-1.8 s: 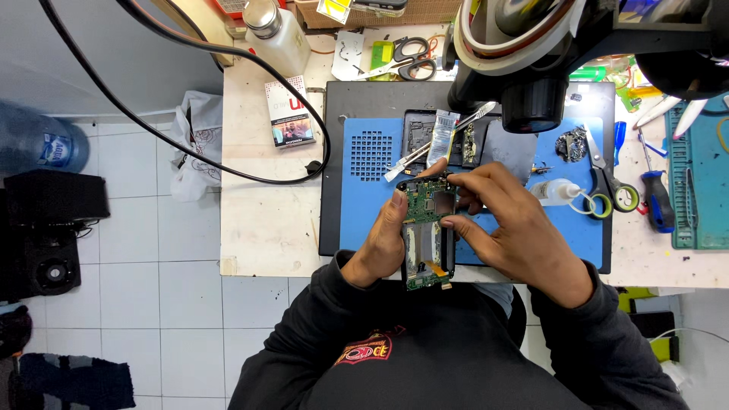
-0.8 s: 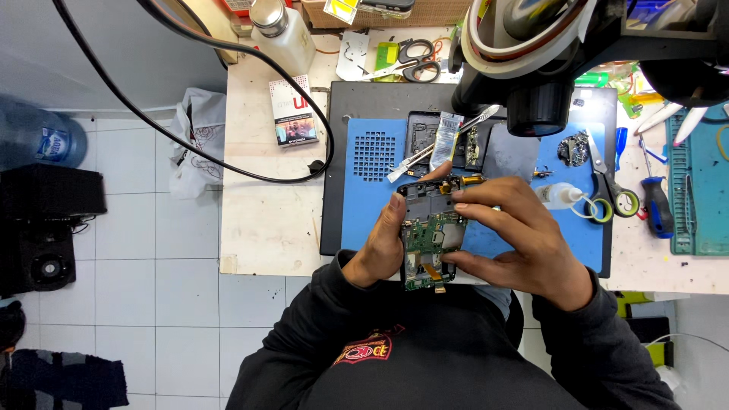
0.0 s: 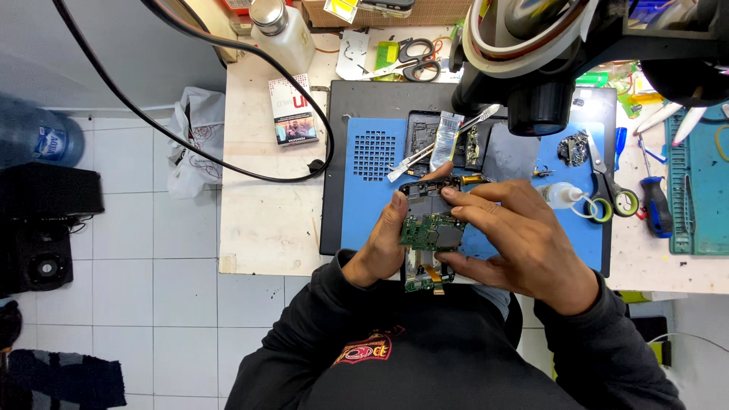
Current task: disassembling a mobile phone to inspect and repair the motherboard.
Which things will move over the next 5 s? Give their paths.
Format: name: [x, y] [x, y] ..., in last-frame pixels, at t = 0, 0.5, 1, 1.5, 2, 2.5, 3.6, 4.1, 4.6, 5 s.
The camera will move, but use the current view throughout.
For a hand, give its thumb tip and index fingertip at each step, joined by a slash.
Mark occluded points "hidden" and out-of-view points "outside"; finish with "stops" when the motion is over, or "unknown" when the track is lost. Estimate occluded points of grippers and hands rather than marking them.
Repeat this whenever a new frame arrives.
opened black phone chassis: [431, 236] [428, 239] [432, 235] [430, 237] [430, 238] [427, 240] [427, 238] [419, 235] stops
green phone motherboard: [432, 232] [423, 232] [430, 231] [436, 234] [437, 215] [448, 203] [432, 206] [425, 208] stops
left hand: [397, 190]/[441, 161] [396, 190]/[445, 169] [402, 183]/[454, 163] [399, 185]/[450, 166] [402, 187]/[450, 168] [399, 187]/[452, 170] [396, 184]/[445, 166] [384, 183]/[438, 165] [382, 193]/[435, 171] [383, 196]/[436, 173]
right hand: [439, 251]/[451, 212] [427, 257]/[441, 200] [432, 254]/[452, 210] [445, 262]/[463, 214] [452, 240]/[463, 195] [455, 222]/[481, 183] [447, 225]/[450, 178] [443, 226]/[444, 185] stops

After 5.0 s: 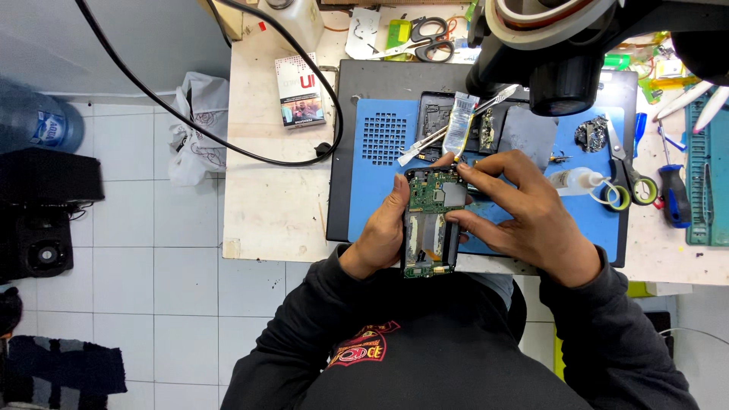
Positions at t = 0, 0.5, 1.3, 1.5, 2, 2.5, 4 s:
left hand: [398, 181]/[451, 159] [401, 186]/[453, 165] [437, 198]/[452, 162] [430, 193]/[454, 161] [424, 182]/[451, 193] [429, 168]/[449, 170] [433, 168]/[441, 180]
right hand: [453, 211]/[458, 167] [457, 206]/[456, 167] [455, 213]/[459, 171] [455, 216]/[456, 170] [460, 189]/[462, 166] [454, 176]/[458, 145] [460, 162]/[450, 168]

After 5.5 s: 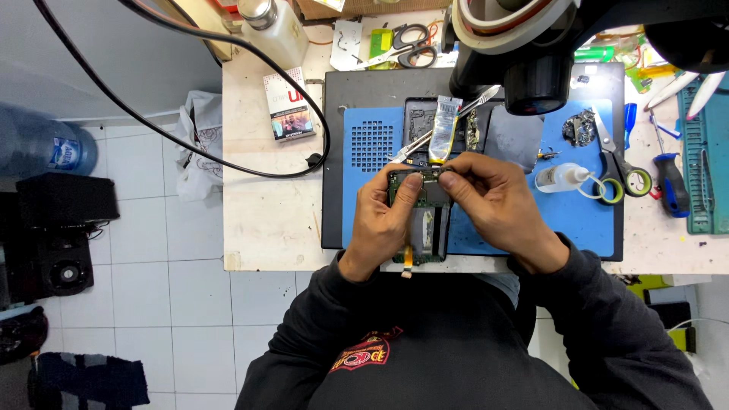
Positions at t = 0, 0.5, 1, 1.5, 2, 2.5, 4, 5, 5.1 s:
opened black phone chassis: [418, 216] [423, 221] [426, 226] [430, 219] [436, 217] [433, 216] [450, 207] [442, 202] [442, 202]
green phone motherboard: [420, 188] [423, 193] [422, 194] [427, 193] [432, 193] [429, 192] [455, 184] [446, 183] [446, 183]
left hand: [421, 174]/[430, 184] [419, 181]/[423, 178] [418, 182]/[425, 183] [425, 184]/[427, 185] [438, 186]/[437, 191] [431, 182]/[435, 182] [461, 227]/[439, 176] [463, 238]/[435, 166] [463, 239]/[435, 166]
right hand: [440, 172]/[434, 180] [436, 194]/[438, 192] [434, 189]/[443, 198] [442, 184]/[441, 190] [463, 164]/[449, 172] [463, 168]/[450, 172] [470, 167]/[442, 167] [450, 192]/[448, 166] [450, 192]/[448, 169]

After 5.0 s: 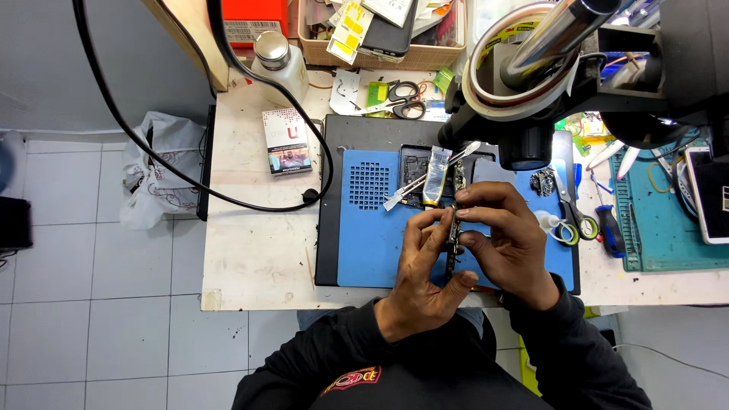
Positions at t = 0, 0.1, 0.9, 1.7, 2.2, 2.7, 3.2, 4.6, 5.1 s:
opened black phone chassis: [453, 243] [454, 243] [463, 247] [440, 261] [439, 258] [437, 256] [437, 256] [425, 249] [427, 248]
green phone motherboard: [457, 225] [457, 226] [466, 231] [443, 231] [438, 229] [436, 228] [436, 231] [435, 217] [440, 218]
left hand: [472, 276]/[446, 209] [473, 277]/[446, 210] [479, 286]/[456, 222] [440, 247]/[447, 222] [435, 224]/[448, 224] [433, 221]/[444, 226] [435, 221]/[438, 227] [390, 211]/[415, 177] [409, 214]/[423, 178]
right hand: [461, 233]/[459, 211] [462, 234]/[459, 213] [474, 253]/[470, 219] [446, 215]/[439, 217] [442, 207]/[438, 214] [441, 214]/[433, 206] [445, 219]/[441, 214] [428, 225]/[430, 199] [437, 216]/[435, 202]

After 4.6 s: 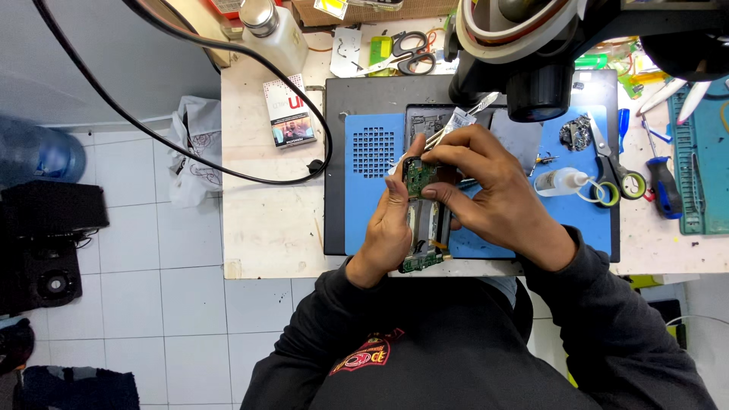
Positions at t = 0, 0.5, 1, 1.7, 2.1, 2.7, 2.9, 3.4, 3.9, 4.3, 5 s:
green phone motherboard: [428, 179] [432, 179] [434, 178] [421, 197] [423, 195] [423, 182] [419, 180] [419, 180] [422, 180] [423, 191] [426, 209]
left hand: [383, 175]/[413, 137] [399, 177]/[421, 137] [398, 178]/[437, 147] [387, 172]/[418, 138] [386, 171]/[416, 136] [387, 174]/[417, 140] [387, 173]/[417, 137] [386, 176]/[415, 138] [388, 181]/[413, 140] stops
right hand: [422, 188]/[422, 160] [429, 177]/[425, 162] [451, 170]/[445, 167] [422, 215]/[416, 192] [419, 221]/[418, 189] [430, 196]/[420, 181] [431, 196]/[420, 185] [429, 194]/[418, 185] [435, 193]/[428, 188] [438, 204]/[431, 195] [450, 208]/[442, 200]

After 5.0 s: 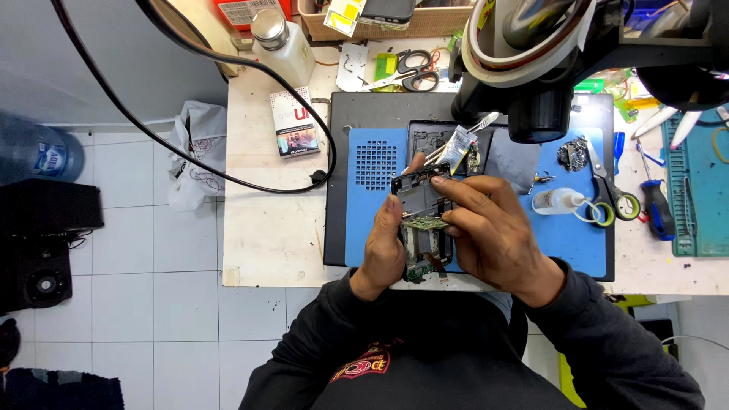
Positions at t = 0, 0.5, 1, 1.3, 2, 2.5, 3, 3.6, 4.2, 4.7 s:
green phone motherboard: [427, 223] [425, 219] [424, 219] [430, 218] [443, 194] [436, 194] stops
left hand: [386, 196]/[412, 157] [387, 196]/[414, 157] [391, 191]/[421, 156] [401, 189]/[432, 158] [396, 186]/[423, 153] [396, 188]/[425, 154] [393, 190]/[421, 153] [392, 188]/[421, 153] [392, 192]/[420, 156] [397, 195]/[426, 156]
right hand: [451, 223]/[443, 215] [448, 224]/[444, 214] [437, 216]/[445, 213] [457, 215]/[447, 196] [464, 208]/[456, 205] [457, 213]/[448, 204] [449, 214]/[436, 209] [443, 208]/[432, 210] [450, 212]/[427, 211] [459, 214]/[433, 208]

